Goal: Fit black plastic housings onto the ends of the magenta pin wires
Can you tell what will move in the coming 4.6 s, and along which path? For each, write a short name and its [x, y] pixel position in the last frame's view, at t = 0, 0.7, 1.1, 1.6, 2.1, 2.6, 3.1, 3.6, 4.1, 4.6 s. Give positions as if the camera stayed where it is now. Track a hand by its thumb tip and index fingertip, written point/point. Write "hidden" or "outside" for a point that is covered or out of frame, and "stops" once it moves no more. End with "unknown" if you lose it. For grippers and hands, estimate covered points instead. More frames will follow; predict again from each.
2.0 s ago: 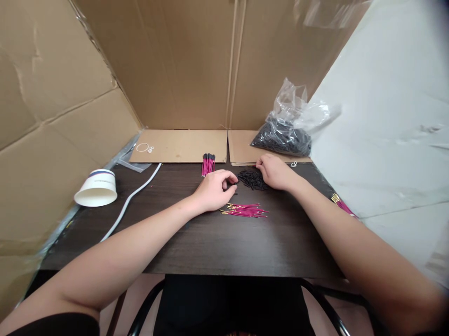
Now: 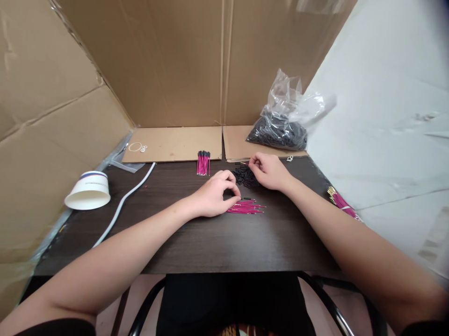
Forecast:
magenta pin wire: [249, 163] [242, 172] [242, 172] [243, 171] [243, 172] [242, 174] stops
left hand: [239, 199]/[239, 200] [227, 171]/[225, 173] [226, 171]/[226, 173] [230, 175]/[229, 170] [232, 176]/[229, 172] [231, 175]/[229, 172] [231, 176]/[232, 173] stops
right hand: [251, 166]/[251, 168] [243, 172]/[246, 176] [244, 173]/[246, 176] [246, 171]/[248, 175] [246, 172]/[248, 176] [244, 174]/[246, 178] [242, 175]/[244, 178] stops

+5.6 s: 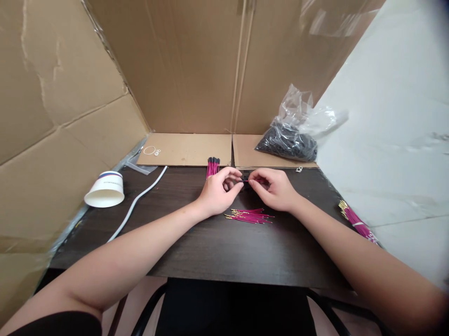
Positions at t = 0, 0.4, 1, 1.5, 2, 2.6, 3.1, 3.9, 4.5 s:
magenta pin wire: [249, 181] [249, 180] [250, 180] [250, 173] [246, 174] [207, 169] [207, 170] hidden hidden
black plastic housing: [244, 181] [245, 180] [245, 180] [252, 164] [248, 164] [207, 159] [207, 160] hidden hidden
left hand: [242, 184]/[242, 177] [243, 182]/[243, 181] [244, 185]/[242, 177] [249, 185]/[248, 187] [246, 184]/[245, 189] [208, 171]/[206, 175] [209, 172]/[206, 174] [236, 185]/[239, 185] [237, 188]/[241, 188]
right hand: [251, 182]/[251, 185] [251, 181]/[251, 184] [252, 179]/[252, 183] [249, 173]/[249, 179] [248, 176]/[246, 177] [252, 181]/[251, 183] [248, 189]/[248, 192] [246, 210]/[247, 215] [248, 185]/[249, 187]

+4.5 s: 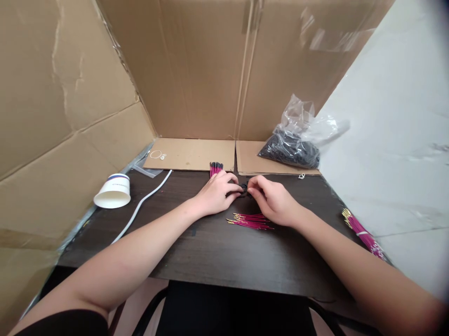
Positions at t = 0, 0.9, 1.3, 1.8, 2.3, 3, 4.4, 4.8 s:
left hand: [239, 194]/[243, 194] [239, 192]/[240, 195] [238, 186]/[238, 190] [237, 183]/[238, 186] [238, 184]/[239, 187] [239, 187]/[241, 190] stops
right hand: [250, 191]/[251, 193] [250, 190]/[242, 187] [251, 188]/[241, 185] [251, 188]/[249, 188] [251, 189]/[249, 190] [250, 190]/[248, 190] [249, 191]/[250, 194] [249, 191]/[250, 195]

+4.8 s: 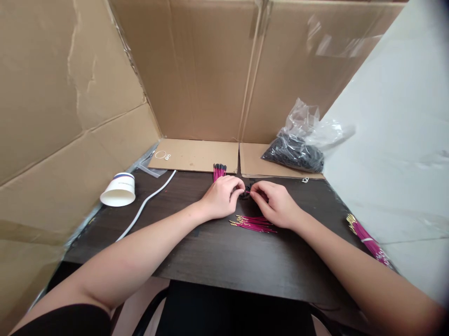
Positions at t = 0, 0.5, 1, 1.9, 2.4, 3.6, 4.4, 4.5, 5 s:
left hand: [240, 190]/[242, 194] [240, 190]/[242, 194] [241, 191]/[244, 197] [240, 190]/[243, 186] [252, 199]/[249, 202] [250, 203]/[246, 210] [248, 203]/[243, 210] [248, 202]/[242, 210] [241, 198]/[239, 205]
right hand: [253, 193]/[253, 198] [252, 193]/[252, 199] [253, 194]/[255, 202] [254, 185]/[255, 190] [252, 185]/[254, 192] [250, 187]/[253, 193] [252, 187]/[255, 192] [253, 185]/[255, 191] [257, 186]/[265, 196]

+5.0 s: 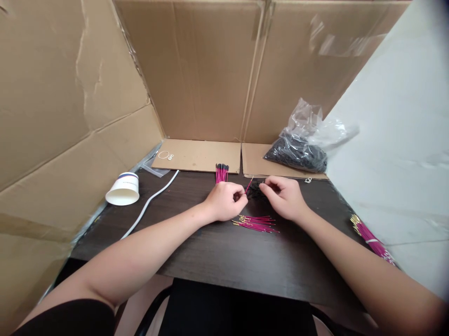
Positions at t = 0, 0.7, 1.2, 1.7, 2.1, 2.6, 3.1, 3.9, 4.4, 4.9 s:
magenta pin wire: [248, 186] [253, 188] [261, 180] [260, 186] [262, 189] [258, 189] [256, 189] stops
left hand: [243, 198]/[241, 205] [249, 194]/[247, 198] [245, 194]/[252, 193] [244, 194]/[246, 198] [243, 187]/[244, 190] [244, 188]/[245, 191] [246, 189]/[248, 192] stops
right hand: [260, 186]/[268, 196] [252, 191]/[250, 194] [260, 183]/[259, 186] [261, 187]/[260, 192] [267, 189]/[265, 195] [265, 191]/[263, 196] [262, 190]/[259, 193] [260, 191]/[257, 193] [257, 193]/[255, 195] [257, 193]/[254, 195]

